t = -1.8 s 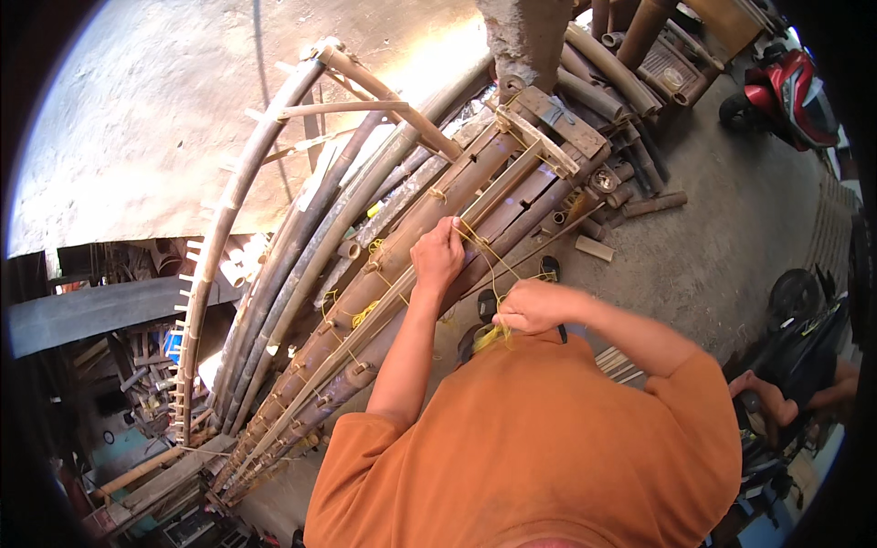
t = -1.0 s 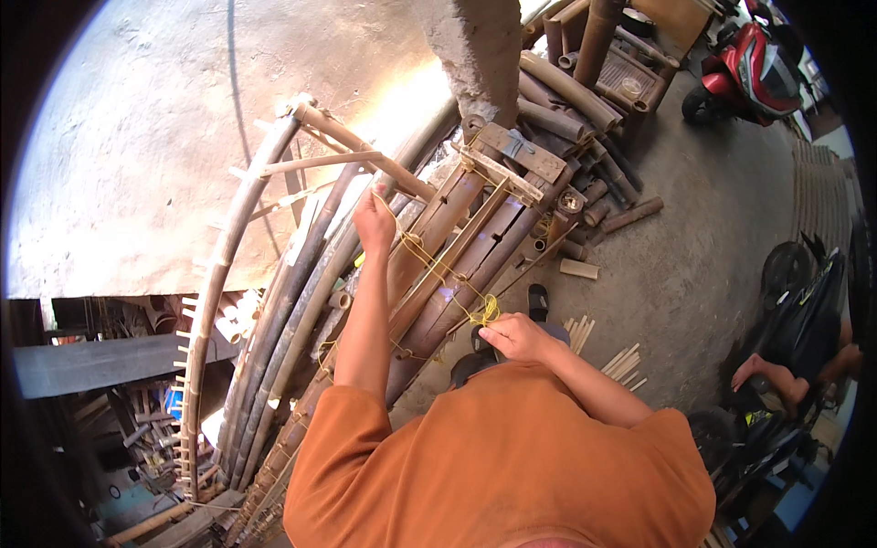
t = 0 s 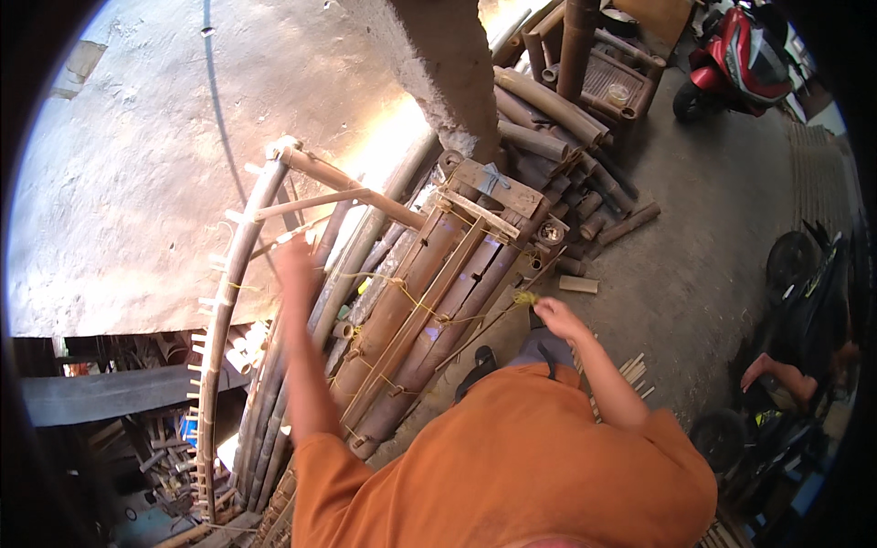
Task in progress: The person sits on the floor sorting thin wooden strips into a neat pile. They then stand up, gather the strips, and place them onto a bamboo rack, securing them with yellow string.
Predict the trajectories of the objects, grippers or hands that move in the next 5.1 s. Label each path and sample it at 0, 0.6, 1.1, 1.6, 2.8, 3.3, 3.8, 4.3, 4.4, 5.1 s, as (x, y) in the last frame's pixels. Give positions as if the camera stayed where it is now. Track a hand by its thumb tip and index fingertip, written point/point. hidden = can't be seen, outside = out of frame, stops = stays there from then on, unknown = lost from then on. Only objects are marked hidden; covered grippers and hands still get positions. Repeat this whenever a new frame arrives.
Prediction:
yellow string: hidden (481, 228) (527, 224) (426, 245) (491, 234) (473, 231) (471, 221) stops
yellow string: (381, 373) (381, 373) (381, 373) (381, 373) (381, 373) (382, 374) (383, 375) (262, 432) (279, 437) (403, 424)
left hand: (311, 252)/(308, 249) (468, 240)/(462, 242) (471, 242)/(463, 238) (466, 236)/(460, 233) (449, 212)/(456, 215) (349, 213)/(358, 212) (386, 373)/(381, 370) (390, 361)/(382, 353) (384, 364)/(384, 356) (384, 371)/(389, 365)
right hand: (533, 305)/(532, 303) (526, 244)/(517, 250) (548, 222)/(536, 228) (389, 275)/(403, 259) (509, 291)/(528, 296) (507, 302)/(520, 303) (427, 381)/(419, 388) (271, 457)/(285, 447) (291, 420)/(308, 405) (417, 429)/(436, 423)

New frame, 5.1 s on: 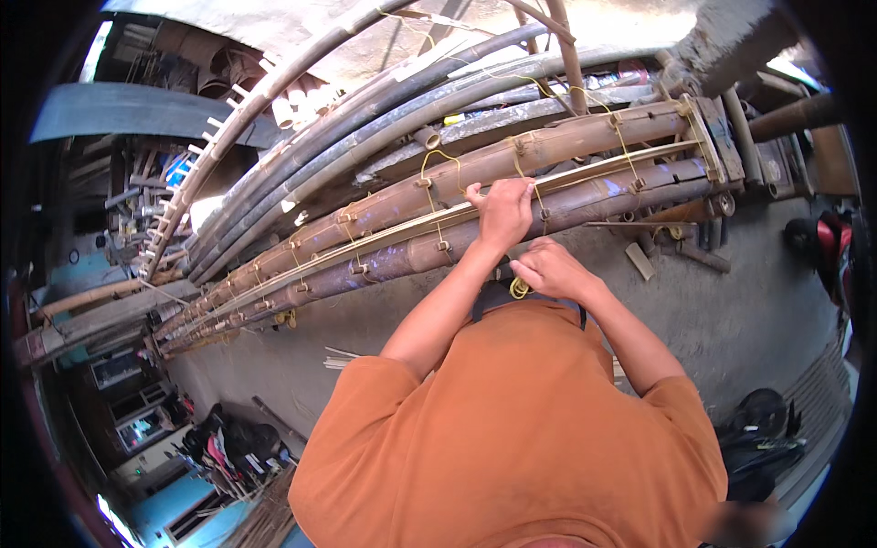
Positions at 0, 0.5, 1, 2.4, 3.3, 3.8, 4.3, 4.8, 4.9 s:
yellow string: (528, 253) (533, 189) (526, 177) stops
yellow string: (354, 244) hidden hidden hidden (291, 208) (347, 253) stops
yellow string: hidden hidden hidden hidden (288, 277) (286, 282) (284, 287) (234, 265) (281, 295)
left hand: (526, 187)/(531, 186) (500, 108)/(498, 112) (419, 191)/(417, 181) (420, 136)/(422, 140) (359, 236)/(367, 233) (350, 170)/(356, 169) (318, 265)/(316, 251) (308, 256)/(316, 253) (309, 257)/(317, 255)
right hand: (517, 270)/(535, 277) (528, 264)/(529, 265) (506, 272)/(493, 280) (438, 293)/(450, 294) (313, 232)/(327, 238) (354, 310)/(370, 310) (318, 277)/(312, 270) (259, 282)/(282, 292) (294, 329)/(314, 331)

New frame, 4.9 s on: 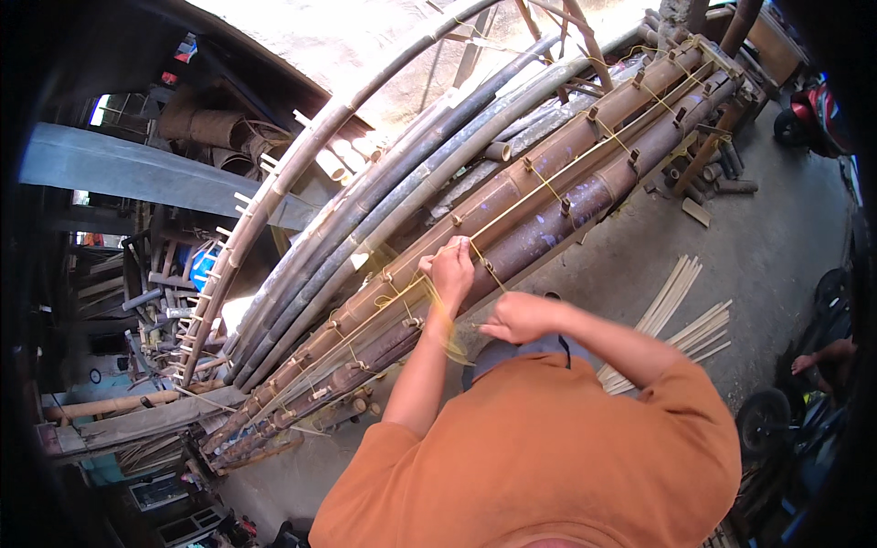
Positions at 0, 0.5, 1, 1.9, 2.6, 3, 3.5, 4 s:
yellow string: (473, 260) (465, 245) stops
yellow string: (397, 297) (389, 305) (380, 314) (400, 302) stops
yellow string: hidden hidden (338, 351) hidden hidden (336, 357) (273, 385) (334, 370)
left hand: (464, 241)/(466, 243) (440, 187)/(439, 193) (414, 298)/(406, 290) (371, 233)/(379, 233) (381, 210)/(388, 206) (343, 305)/(341, 294) (361, 337)/(362, 330) (347, 329)/(353, 327)
right hand: (478, 325)/(502, 324) (511, 321)/(514, 313) (371, 317)/(366, 315) (419, 368)/(435, 368) (406, 359)/(417, 360) (386, 390)/(388, 377) (297, 336)/(320, 335) (366, 399)/(384, 402)

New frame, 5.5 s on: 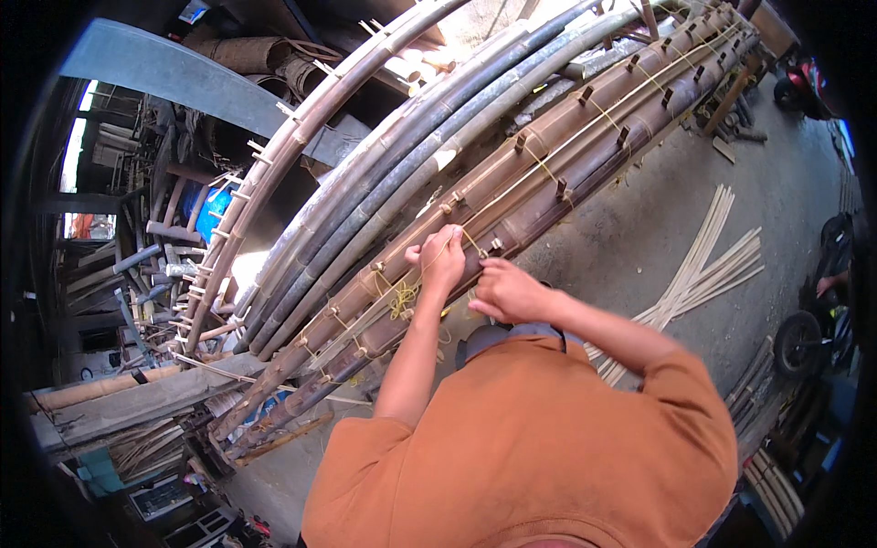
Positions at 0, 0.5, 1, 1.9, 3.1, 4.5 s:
yellow string: (466, 249) (467, 228) stops
yellow string: (388, 288) (457, 229) (403, 287) (406, 281) (386, 313) (398, 299)
left hand: (458, 228)/(459, 230) (419, 174)/(417, 177) (382, 296)/(386, 298) (343, 264)/(320, 247) (396, 282)/(401, 282) (358, 206)/(364, 208)
right hand: (471, 306)/(487, 300) (475, 306)/(488, 296) (416, 342)/(417, 324) (434, 327)/(432, 333) (358, 275)/(367, 268) (425, 385)/(452, 391)

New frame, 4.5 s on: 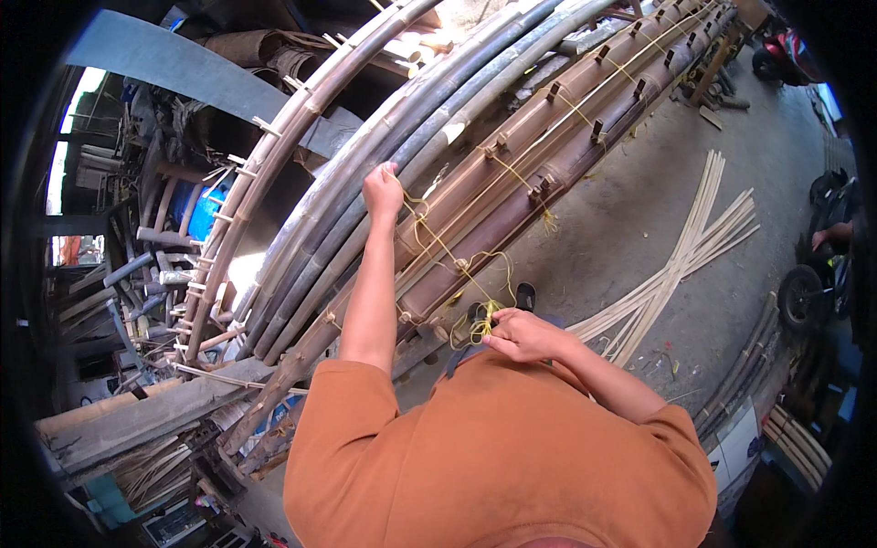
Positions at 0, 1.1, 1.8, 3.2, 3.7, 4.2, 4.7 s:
yellow string: (514, 171) (514, 171) (514, 171) (514, 171) (514, 171) (514, 171) (545, 202)
yellow string: hidden (393, 288) (436, 380) (387, 292) stops
yellow string: (343, 331) (343, 331) (343, 331) (267, 393) (359, 373) (350, 333) hidden
left hand: (388, 164)/(392, 167) (385, 297)/(382, 291) (387, 280)/(392, 279) (356, 323)/(356, 319) (356, 326)/(361, 324) (328, 260)/(332, 259) (357, 268)/(358, 257)
right hand: (486, 341)/(513, 345) (437, 316)/(427, 331) (377, 344)/(404, 344) (271, 397)/(283, 394) (342, 375)/(364, 377) (377, 386)/(390, 382) (551, 223)/(561, 217)

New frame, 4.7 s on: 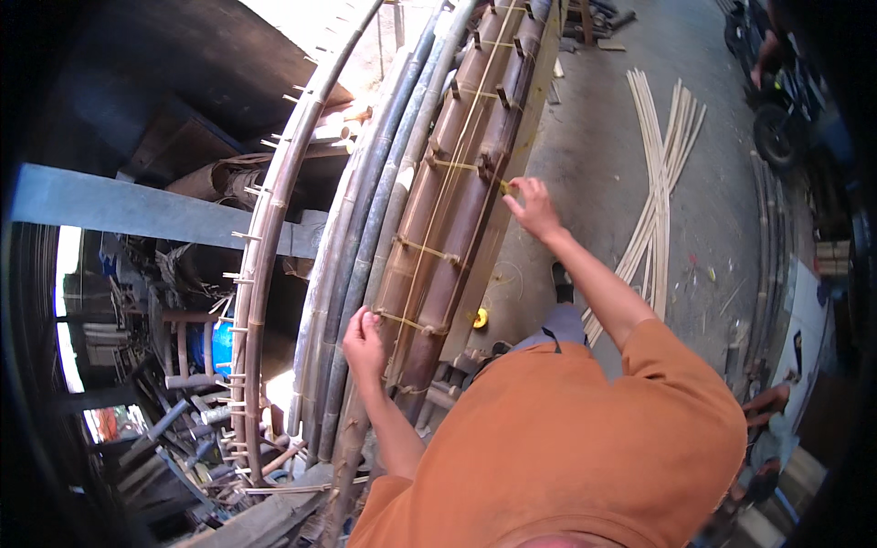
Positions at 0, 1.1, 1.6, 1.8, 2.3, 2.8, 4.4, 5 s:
yellow string: (491, 177) (509, 192) (513, 212) (502, 250) (513, 288) (509, 301) hidden hidden
left hand: (366, 315)/(365, 308) (503, 211)/(504, 214) (511, 231)/(513, 236) (515, 292)/(514, 299) (509, 311)/(513, 307) (489, 331)/(497, 320) (454, 412)/(454, 400) (435, 463)/(435, 453)
right hand: (510, 195)/(515, 185) (544, 220)/(546, 215) (676, 184)/(680, 194) (652, 141)/(657, 145) (524, 291)/(524, 297) (516, 286)/(517, 290) (452, 395)/(444, 391) (429, 460)/(422, 455)

